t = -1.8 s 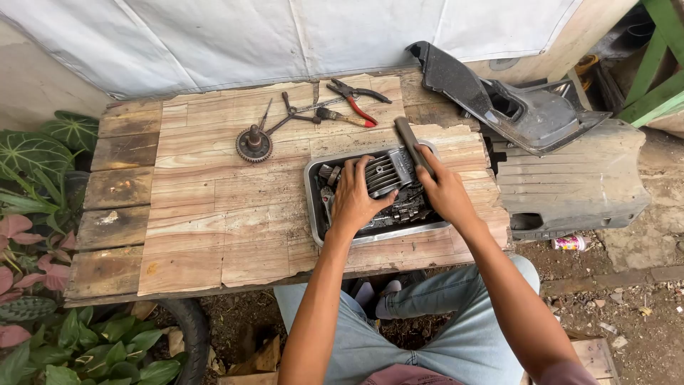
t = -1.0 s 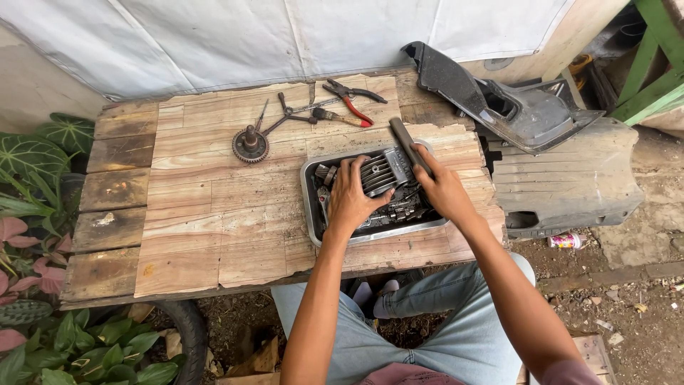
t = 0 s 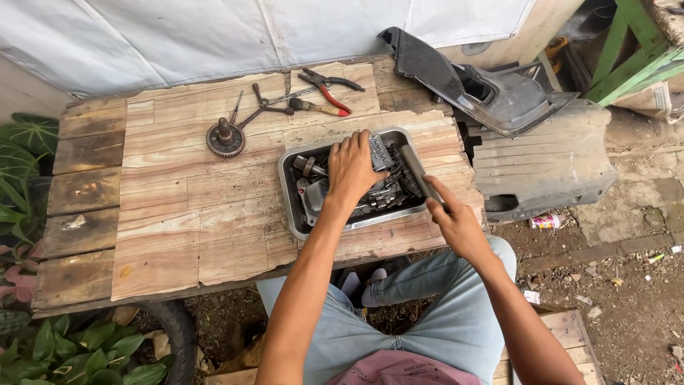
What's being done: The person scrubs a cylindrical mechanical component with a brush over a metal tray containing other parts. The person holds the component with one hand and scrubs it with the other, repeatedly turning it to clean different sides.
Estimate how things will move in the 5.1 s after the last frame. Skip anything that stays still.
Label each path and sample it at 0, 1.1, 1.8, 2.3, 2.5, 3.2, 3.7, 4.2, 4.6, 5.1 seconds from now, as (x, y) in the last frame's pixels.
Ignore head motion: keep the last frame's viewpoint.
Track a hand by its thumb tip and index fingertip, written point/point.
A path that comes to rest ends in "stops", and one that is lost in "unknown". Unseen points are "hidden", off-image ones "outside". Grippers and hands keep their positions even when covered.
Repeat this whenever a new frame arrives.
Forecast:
wooden-handled wire brush: (422, 180) (415, 174) (401, 182) (378, 177) (378, 184) (375, 198) (384, 179) (384, 193) (378, 184) (381, 195)
finned metal engine cylinder: (369, 157) (370, 176) (369, 177) (364, 180) (362, 182) (372, 177) (366, 187) (366, 178) (365, 185) (363, 172)
left hand: (386, 173)/(365, 133) (377, 199)/(356, 155) (367, 198)/(350, 160) (367, 201)/(356, 154) (365, 201)/(355, 155) (362, 202)/(360, 152) (364, 199)/(353, 148) (357, 203)/(361, 155) (359, 202)/(354, 164) (356, 199)/(342, 164)
right hand: (425, 201)/(420, 179) (425, 194)/(426, 165) (406, 200)/(407, 174) (376, 197)/(384, 167) (380, 206)/(382, 173) (383, 217)/(370, 188) (393, 196)/(385, 170) (396, 202)/(379, 184) (394, 191)/(374, 176) (398, 201)/(376, 187)

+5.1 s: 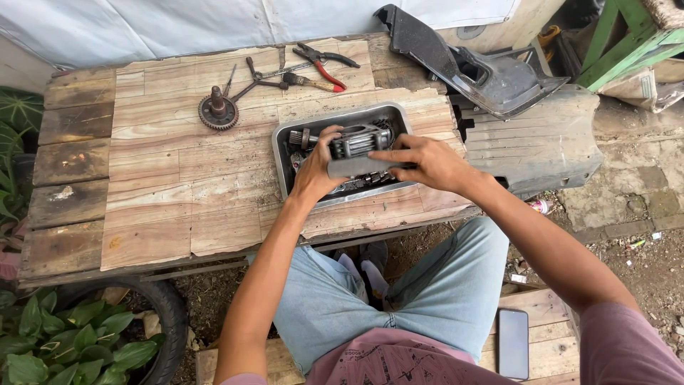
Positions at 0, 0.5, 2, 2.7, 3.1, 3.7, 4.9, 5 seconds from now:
wooden-handled wire brush: (376, 164) (378, 138) (392, 116) (395, 139) (376, 144) (392, 132) (371, 135) (395, 127)
right hand: (392, 171)/(371, 155) (396, 149)/(376, 129) (375, 144)/(389, 113) (386, 158)/(397, 135) (381, 134)/(387, 120) (396, 121)/(417, 114) (371, 124)/(390, 112) (396, 117)/(418, 102)

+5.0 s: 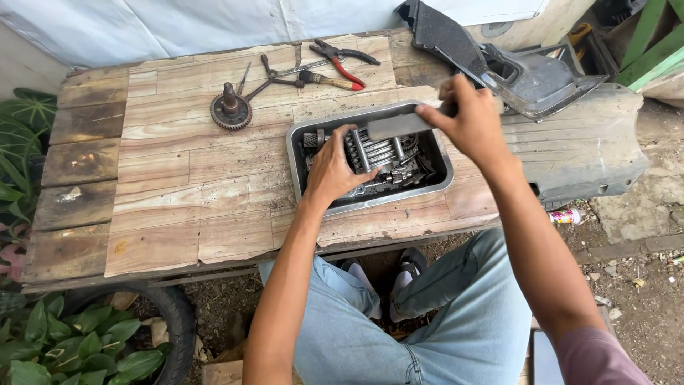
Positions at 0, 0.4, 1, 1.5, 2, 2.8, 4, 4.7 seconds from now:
wooden-handled wire brush: (417, 122) (397, 126) (430, 98) (388, 139) (395, 152) (406, 140) (405, 105) (428, 122)
right hand: (418, 110)/(443, 95) (399, 116)/(421, 101) (433, 87)/(455, 73) (381, 130)/(404, 108) (392, 147)/(410, 124) (405, 132)/(425, 113) (410, 80)/(424, 83) (424, 108)/(436, 105)

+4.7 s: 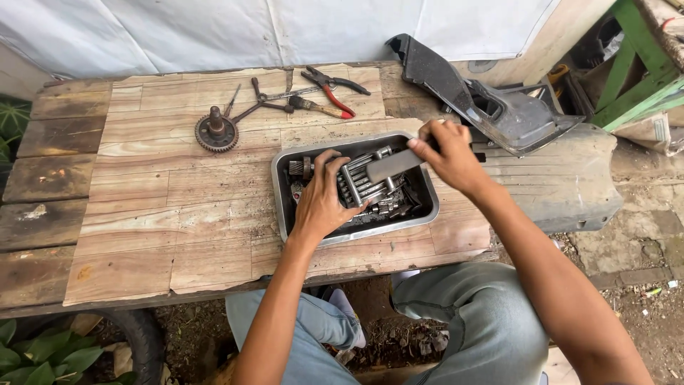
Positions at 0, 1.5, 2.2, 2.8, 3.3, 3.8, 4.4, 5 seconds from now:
wooden-handled wire brush: (415, 157) (404, 148) (387, 156) (406, 132) (402, 138) (380, 161) (381, 169) (387, 161)
right hand: (411, 144)/(423, 141) (399, 139)/(421, 131) (382, 146)/(403, 137) (403, 126)/(424, 119) (404, 127)/(426, 119) (378, 149)/(396, 139) (376, 160)/(395, 149) (388, 151)/(408, 141)

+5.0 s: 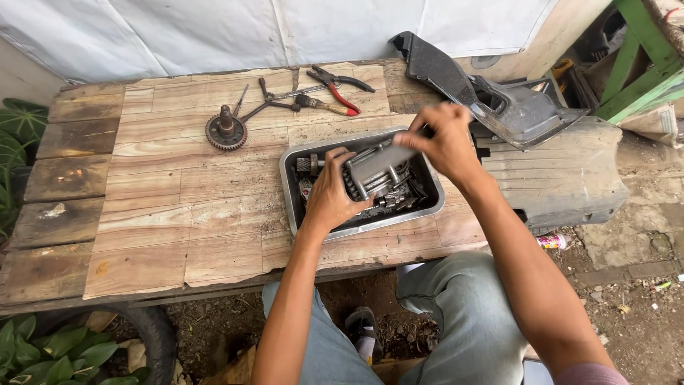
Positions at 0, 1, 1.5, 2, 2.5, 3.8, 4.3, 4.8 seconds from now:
wooden-handled wire brush: (394, 153) (410, 140) (399, 142) (398, 144) (384, 150) (406, 136) (371, 159) (391, 130)
finned metal engine cylinder: (372, 173) (365, 165) (365, 164) (366, 163) (361, 163) (364, 167) (362, 168) (368, 167)
left hand: (370, 195)/(352, 155) (368, 190)/(347, 138) (368, 187)/(343, 139) (371, 184)/(343, 141) (371, 186)/(341, 144) (374, 188)/(343, 156) (377, 188)/(342, 136) (383, 192)/(350, 147)
right hand: (396, 143)/(415, 134) (406, 129)/(427, 127) (397, 129)/(414, 136) (395, 132)/(409, 131) (380, 138)/(399, 129) (402, 128)/(428, 115) (361, 150)/(386, 139) (386, 123)/(411, 112)

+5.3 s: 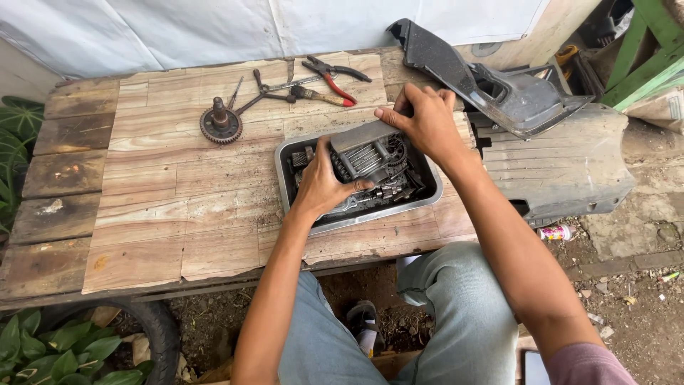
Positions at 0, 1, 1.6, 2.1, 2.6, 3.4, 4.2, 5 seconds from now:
wooden-handled wire brush: (383, 127) (382, 132) (367, 147) (388, 132) (378, 149) (379, 141) (365, 156) (381, 134)
left hand: (375, 184)/(340, 140) (345, 174)/(332, 120) (369, 177)/(348, 132) (368, 176)/(345, 134) (366, 173)/(344, 132) (369, 173)/(346, 133) (368, 173)/(347, 134) (368, 175)/(345, 139)
right hand: (373, 117)/(399, 114) (377, 119)/(394, 117) (360, 134)/(377, 132) (383, 125)/(400, 124) (371, 142)/(383, 139) (376, 134)/(385, 131) (358, 145)/(371, 146) (374, 125)/(393, 128)

